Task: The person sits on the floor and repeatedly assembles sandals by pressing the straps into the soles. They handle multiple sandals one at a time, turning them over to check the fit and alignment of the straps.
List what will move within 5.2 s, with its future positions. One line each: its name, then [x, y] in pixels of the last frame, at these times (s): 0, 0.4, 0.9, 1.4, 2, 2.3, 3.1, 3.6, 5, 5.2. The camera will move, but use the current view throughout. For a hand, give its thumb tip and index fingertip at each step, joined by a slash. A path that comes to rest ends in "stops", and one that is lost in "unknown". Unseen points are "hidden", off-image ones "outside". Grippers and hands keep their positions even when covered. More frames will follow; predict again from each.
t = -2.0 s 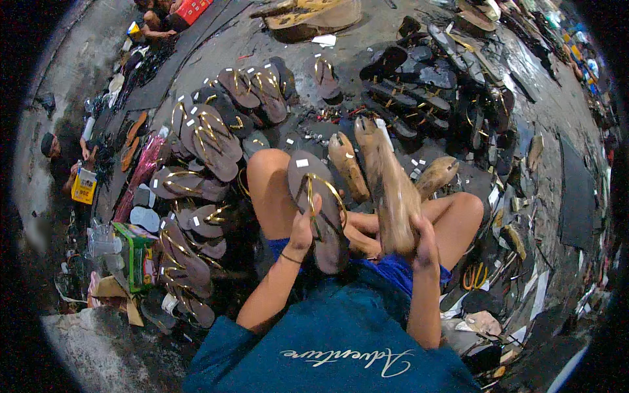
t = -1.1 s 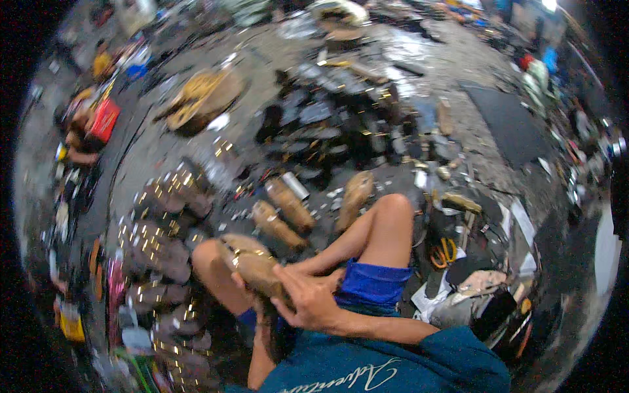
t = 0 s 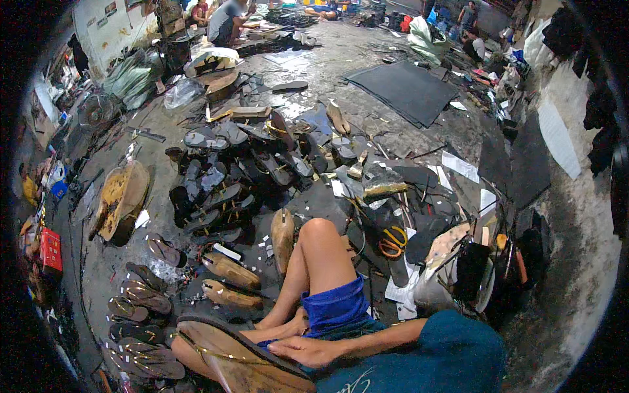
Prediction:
brown sandal with gold straps: [241, 352] [235, 360] [223, 348] [255, 328] [300, 328] [293, 327] [277, 316] [231, 320] [150, 293] [144, 298]
wooden shoe last: [241, 364] [225, 369] [221, 361] [260, 329] [322, 329] [316, 328] [296, 323] [247, 308] [242, 274] [242, 274]
left hand: [198, 332]/[206, 325] [198, 329]/[206, 324] [207, 332]/[215, 329] [238, 352]/[245, 350] [297, 367]/[313, 368] [298, 370]/[313, 370] [284, 360]/[264, 345] [236, 349]/[224, 327] [159, 306]/[155, 300] [143, 318]/[134, 324]
right hand: [269, 354]/[261, 356] [281, 370]/[286, 378] [273, 356]/[261, 339] [291, 362]/[265, 320] [354, 326]/[310, 332] [345, 327]/[300, 327] [291, 358]/[280, 333] [277, 348]/[266, 304] [244, 247]/[244, 237] [241, 238]/[233, 233]

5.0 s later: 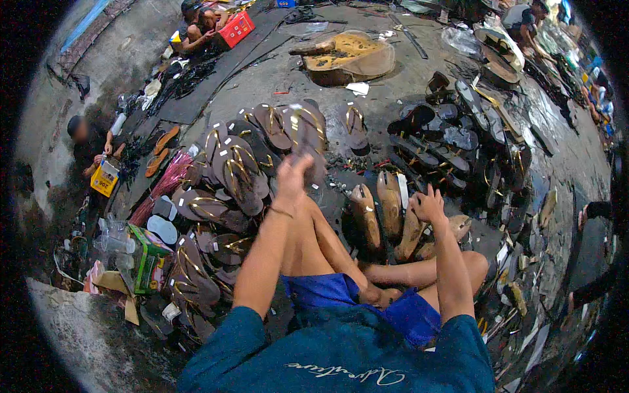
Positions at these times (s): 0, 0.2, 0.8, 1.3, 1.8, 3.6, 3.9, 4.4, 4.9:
brown sandal with gold straps: [308, 140] [295, 136] stops
brown sandal with gold straps: hidden hidden [364, 236] [358, 286] [348, 343] [323, 264] [347, 233] [344, 233] [366, 277]
wooden shoe last: [450, 234] [450, 234] [450, 234] [450, 234] [450, 234] [335, 271] [358, 244] [351, 240] [349, 293]
left hand: [310, 160]/[311, 152] [283, 150]/[265, 143] [364, 225]/[361, 207] [350, 297]/[351, 285] [340, 352]/[353, 337] [303, 259]/[337, 257] [339, 242]/[348, 233] [348, 244]/[347, 226] [309, 339]/[339, 271]
right hand: [412, 202]/[419, 195] [423, 197]/[422, 186] [389, 283]/[396, 267] [370, 300]/[382, 288] [367, 357]/[367, 337] [335, 298]/[356, 273] [354, 279]/[380, 253] [351, 298]/[380, 258] [381, 306]/[361, 302]

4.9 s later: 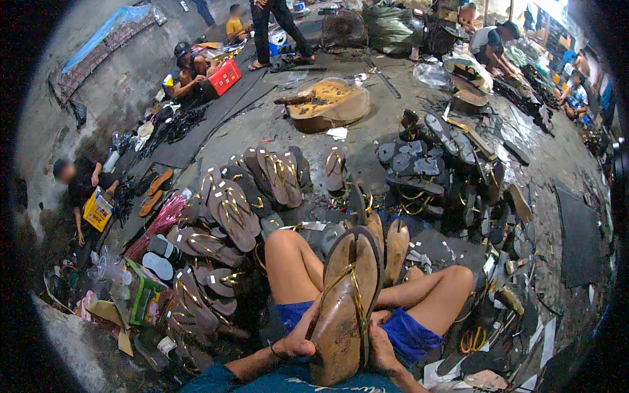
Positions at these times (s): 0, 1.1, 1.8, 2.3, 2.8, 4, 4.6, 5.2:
brown sandal with gold straps: [356, 295] [371, 305] [382, 324] [383, 301] [364, 311] [358, 261] [281, 190] [286, 180]
brown sandal with gold straps: [329, 239] [329, 239] [329, 239] [329, 239] [329, 239] [329, 239] [329, 239] [351, 249]
wooden shoe last: [341, 309] [387, 318] [400, 337] [397, 331] [369, 333] [416, 251] stops
left hand: [306, 346]/[331, 292] [361, 310]/[356, 293] [354, 343]/[353, 353] [340, 331]/[350, 309] [336, 343]/[336, 320] [339, 235]/[380, 237] [278, 211]/[282, 212] [322, 246]/[313, 233]
right hand: [373, 322]/[355, 323] [406, 342]/[384, 301] [418, 367]/[395, 333] [379, 365]/[380, 315] [338, 342]/[349, 319] [412, 243]/[419, 226] [348, 275]/[356, 256] [374, 269]/[376, 262]

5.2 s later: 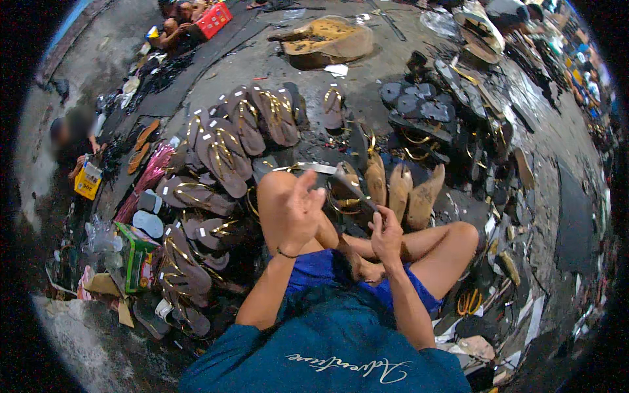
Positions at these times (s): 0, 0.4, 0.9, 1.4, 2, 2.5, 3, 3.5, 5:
brown sandal with gold straps: [356, 195] [356, 230] [353, 281] [352, 263] [324, 228] [307, 232] [339, 224] [341, 229] [383, 248]
wooden shoe last: [376, 181] [376, 181] [376, 181] [378, 174] [343, 259] [317, 235] [341, 217] [339, 234] [385, 251]
left hand: [321, 190]/[310, 174] [342, 231]/[335, 202] [333, 301]/[339, 284] [342, 267]/[347, 253] [300, 220]/[337, 219] [288, 224]/[325, 218] [335, 230]/[334, 213] [321, 233]/[333, 216] [379, 296]/[355, 232]
right hand: [376, 216]/[378, 208] [377, 265]/[380, 252] [368, 309]/[357, 285] [370, 187]/[383, 177] [351, 294]/[366, 268] [318, 259]/[335, 234] [340, 257]/[361, 226] [337, 293]/[370, 247] [381, 319]/[376, 252]

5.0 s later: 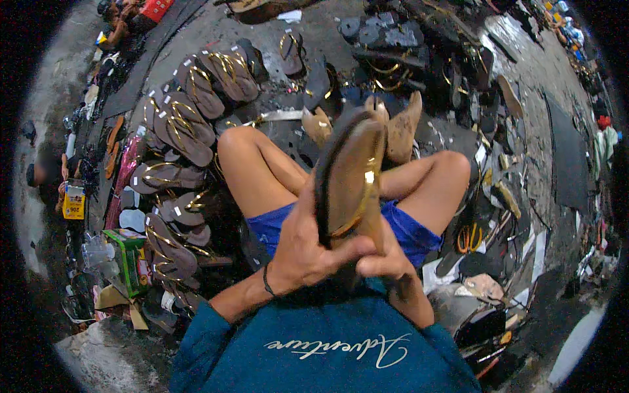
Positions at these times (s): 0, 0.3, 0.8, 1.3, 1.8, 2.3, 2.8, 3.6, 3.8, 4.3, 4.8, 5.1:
brown sandal with gold straps: [336, 187] [373, 230] [396, 231] [346, 193] [329, 176] [265, 124] [343, 160] [221, 111] stops
brown sandal with gold straps: [318, 84] [318, 84] [318, 84] [318, 84] [318, 84] [318, 84] [318, 84] [317, 170] [333, 227] [332, 234] [319, 205] [301, 189]
wooden shoe last: [358, 192] [394, 255] [413, 256] [360, 215] [354, 196] [349, 175] [353, 121] [353, 121] [353, 121] [353, 121] [351, 115] [352, 123]
left hand: [359, 247]/[319, 175] [352, 246]/[339, 257] [345, 278]/[337, 291] [321, 234]/[315, 205] [304, 225]/[309, 199] [240, 101]/[276, 95] [336, 147]/[348, 145] [306, 177]/[318, 133] [324, 245]/[343, 204] [321, 252]/[331, 230] [322, 214]/[325, 199] [307, 186]/[314, 173]
right hand: [365, 274]/[351, 195] [425, 269]/[380, 230] [428, 278]/[388, 233] [325, 232]/[351, 196] [338, 233]/[365, 181] [364, 206]/[376, 176] [340, 132]/[340, 117] [356, 161]/[348, 151] [362, 266]/[363, 210] [360, 260]/[347, 234] [339, 132]/[360, 113] [358, 129]/[363, 116]

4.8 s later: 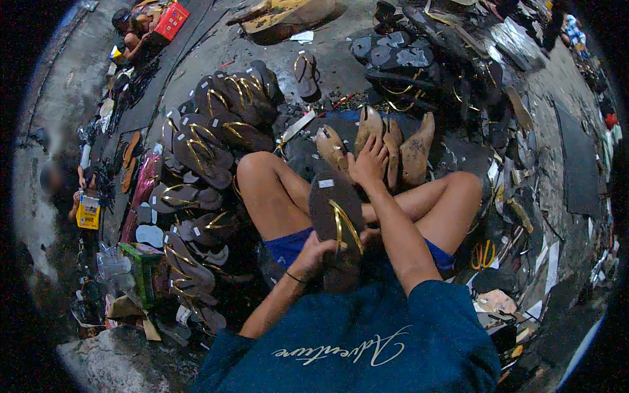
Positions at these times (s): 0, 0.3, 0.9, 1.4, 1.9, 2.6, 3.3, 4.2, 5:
brown sandal with gold straps: [337, 228] [320, 212] [302, 215] [315, 179] [322, 186] [341, 248] [308, 199] [398, 255] [362, 211]
wooden shoe last: [369, 136] [369, 145] [311, 219] [321, 184] [316, 201] [324, 268] [324, 210] [414, 279] [378, 231]
left hand: [340, 236]/[343, 222] [326, 209]/[332, 196] [282, 215]/[322, 202] [307, 196]/[321, 181] [284, 204]/[329, 184] [284, 325]/[316, 252] [351, 259]/[296, 189] [353, 299]/[348, 318] [337, 254]/[330, 227]
right hand: [356, 153]/[377, 134] [375, 152]/[380, 138] [321, 247]/[333, 218] [329, 227]/[343, 194] [339, 270]/[364, 202] [367, 276]/[354, 287] [341, 283]/[365, 223] [438, 308]/[393, 265] [337, 256]/[351, 221]

